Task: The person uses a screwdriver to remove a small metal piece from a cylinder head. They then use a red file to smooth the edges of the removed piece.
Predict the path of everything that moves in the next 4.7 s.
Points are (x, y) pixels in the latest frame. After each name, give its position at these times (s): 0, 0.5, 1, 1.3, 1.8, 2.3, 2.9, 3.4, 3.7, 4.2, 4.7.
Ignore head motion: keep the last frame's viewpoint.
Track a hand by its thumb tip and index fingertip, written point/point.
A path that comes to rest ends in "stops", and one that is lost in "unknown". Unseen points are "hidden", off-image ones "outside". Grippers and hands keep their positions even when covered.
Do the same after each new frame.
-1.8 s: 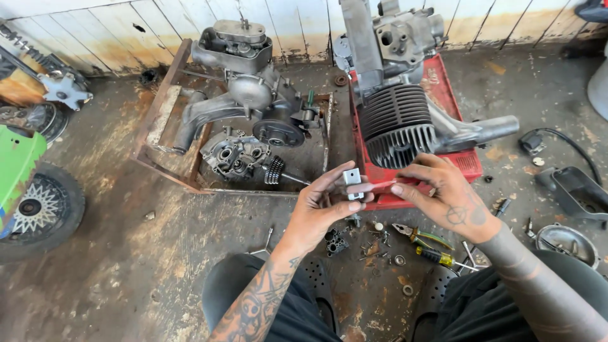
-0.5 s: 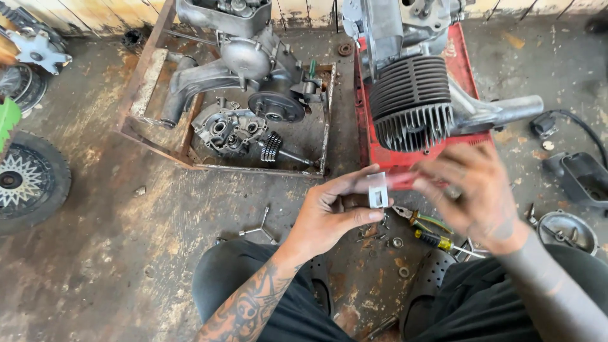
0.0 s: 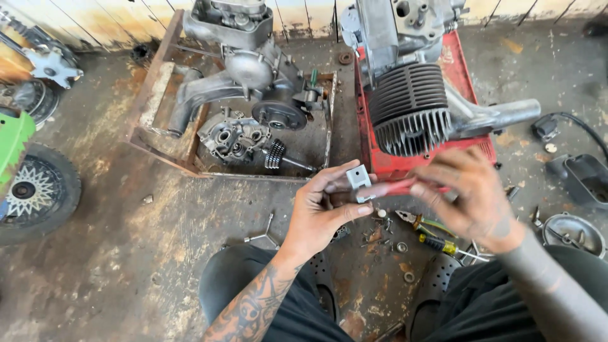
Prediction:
small slotted metal piece: (360, 182) (354, 181) (353, 181) (361, 186) (366, 189) (370, 186) (376, 191) (370, 188) (360, 184) (353, 182) (361, 185)
red toothbrush-like tool: (404, 184) (397, 189) (399, 190) (406, 190) (400, 198) (400, 185) (393, 192) (399, 193) stops
left hand: (365, 214)/(358, 164) (362, 215)/(350, 164) (360, 213)/(346, 161) (368, 221)/(356, 167) (372, 221)/(363, 171) (372, 217)/(365, 164) (376, 223)/(372, 173) (371, 220)/(366, 170) (370, 218)/(354, 167) (364, 215)/(348, 167) (370, 218)/(353, 170)
right hand: (414, 193)/(413, 174) (407, 196)/(405, 181) (409, 198)/(408, 180) (416, 197)/(414, 179) (409, 205)/(406, 189) (409, 191)/(409, 171) (404, 197)/(406, 176) (407, 200)/(407, 179) (409, 205)/(405, 184) (407, 203)/(403, 186) (415, 203)/(410, 183)

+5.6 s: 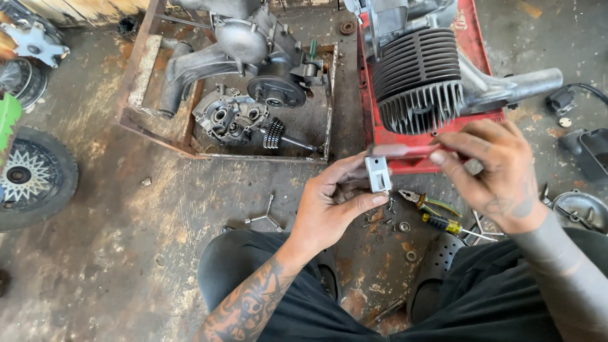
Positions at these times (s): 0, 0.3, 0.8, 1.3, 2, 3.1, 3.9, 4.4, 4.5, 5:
small slotted metal piece: (378, 174) (376, 176) (367, 169) (364, 169) (377, 177) (366, 173) (368, 185) (365, 190) (366, 190) (370, 191)
red toothbrush-like tool: (424, 150) (426, 154) (423, 157) (420, 161) (414, 167) (419, 171) (421, 184) (414, 191) (425, 172) (412, 181)
left hand: (379, 203)/(372, 153) (379, 207)/(371, 154) (373, 199)/(362, 151) (373, 199)/(357, 152) (381, 207)/(373, 157) (372, 205)/(359, 153) (380, 211)/(368, 166) (379, 207)/(367, 172) (374, 207)/(367, 172) (384, 215)/(369, 173)
right hand: (436, 159)/(439, 142) (437, 163)/(439, 144) (434, 168)/(433, 154) (430, 171)/(430, 158) (424, 177)/(424, 159) (430, 180)/(428, 164) (435, 191)/(429, 172) (431, 192)/(431, 172) (442, 175)/(445, 157) (427, 179)/(426, 156)

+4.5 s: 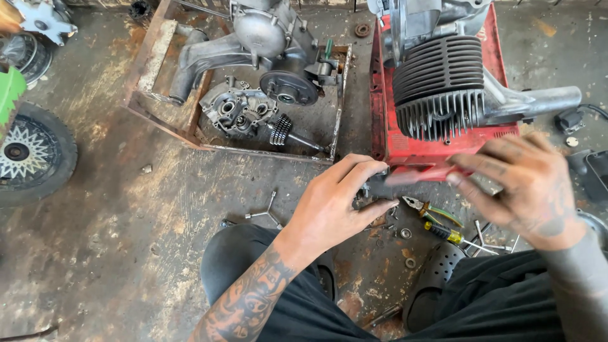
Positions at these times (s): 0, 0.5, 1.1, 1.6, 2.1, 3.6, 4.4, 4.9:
small slotted metal piece: (381, 185) (385, 186) (386, 183) (384, 176) (387, 176) (380, 172) (382, 175) (381, 180)
red toothbrush-like tool: (438, 172) (424, 180) (429, 172) (423, 182) (421, 187) (443, 170) (452, 164) (439, 162)
left hand: (387, 203)/(384, 167) (397, 211)/(385, 168) (396, 208)/(381, 157) (389, 203)/(378, 151) (392, 202)/(381, 149) (380, 191)/(381, 150) (377, 192)/(374, 153) (374, 193)/(371, 150)
right hand: (455, 175)/(459, 157) (440, 178)/(440, 155) (442, 175)/(447, 157) (438, 191)/(440, 170) (435, 197)/(437, 176) (457, 179)/(459, 156) (466, 170)/(468, 148) (452, 168)/(455, 147)

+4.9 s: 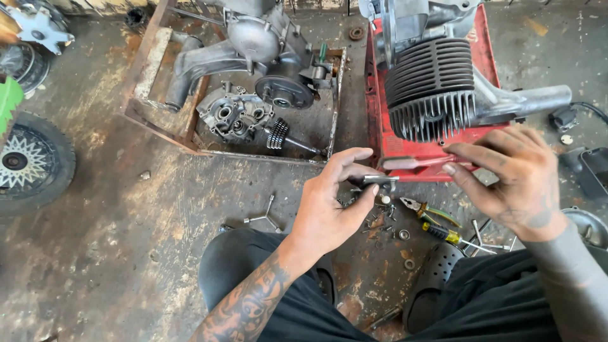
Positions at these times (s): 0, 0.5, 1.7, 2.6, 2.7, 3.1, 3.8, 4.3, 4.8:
small slotted metal piece: (377, 181) (375, 172) (376, 170) (371, 168) (357, 161) (354, 157) (368, 167) (382, 170) (378, 177)
red toothbrush-like tool: (435, 161) (415, 175) (411, 178) (425, 164) (417, 161) (423, 155) (437, 153) (418, 174) (429, 177)
left hand: (371, 193)/(366, 151) (359, 186)/(357, 146) (360, 185)/(366, 150) (365, 179)/(359, 165) (351, 170)/(345, 155) (346, 167)/(341, 152) (353, 170)/(354, 165) (367, 181)/(378, 153) (366, 185)/(375, 157)
right hand: (449, 168)/(451, 147) (427, 186)/(423, 166) (418, 189)/(416, 167) (425, 176)/(415, 163) (425, 171)/(423, 158) (431, 165)/(426, 155) (444, 162)/(446, 138) (428, 181)/(427, 161) (441, 181)/(440, 162)

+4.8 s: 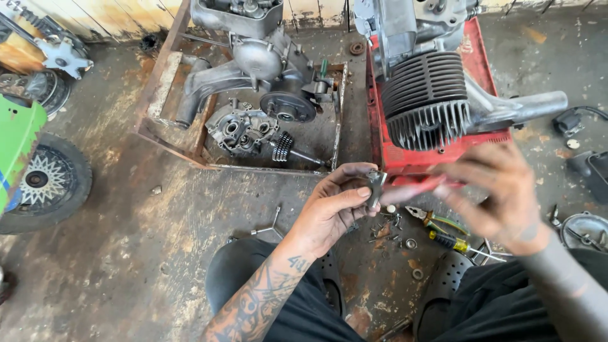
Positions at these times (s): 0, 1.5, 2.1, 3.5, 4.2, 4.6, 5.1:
small slotted metal piece: (375, 187) (367, 180) (363, 177) (369, 182) (373, 180) (374, 186) (370, 180)
red toothbrush-like tool: (426, 186) (421, 179) (427, 173) (432, 177) (435, 168) (441, 163) (418, 183)
right hand: (438, 190)/(436, 172) (434, 190)/(432, 170) (441, 185)/(439, 167) (449, 186)/(448, 169) (446, 177)/(447, 155) (452, 173)/(450, 153) (432, 188)/(432, 170)

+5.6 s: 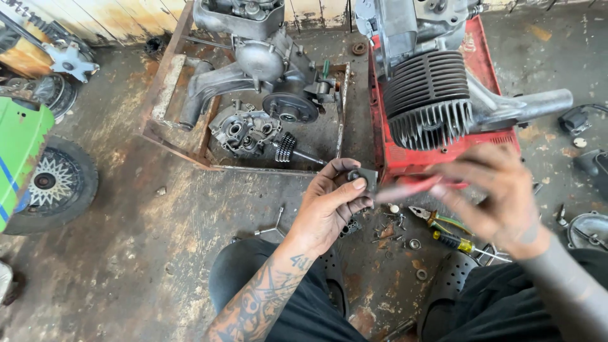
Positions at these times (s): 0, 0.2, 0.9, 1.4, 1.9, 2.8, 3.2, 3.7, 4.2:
small slotted metal piece: (365, 181) (368, 181) (372, 182) (379, 185) (375, 185) (370, 180) (379, 179) (384, 187) (385, 191)
red toothbrush-like tool: (423, 185) (441, 155) (430, 178) (430, 183) (422, 186) (428, 165) (427, 172) (416, 193) (422, 197)
left hand: (357, 186)/(357, 165) (358, 184)/(360, 166) (366, 191)/(368, 161) (371, 196)/(377, 165) (365, 193)/(378, 163) (362, 186)/(362, 161) (364, 181)/(377, 158) (369, 188)/(382, 172) (370, 195)/(384, 172)
right hand: (436, 193)/(432, 170) (452, 167)/(451, 147) (445, 189)/(442, 168) (447, 195)/(444, 173) (436, 193)/(432, 171) (442, 171)/(444, 149) (444, 177)/(442, 155) (432, 197)/(426, 173) (432, 196)/(428, 176)

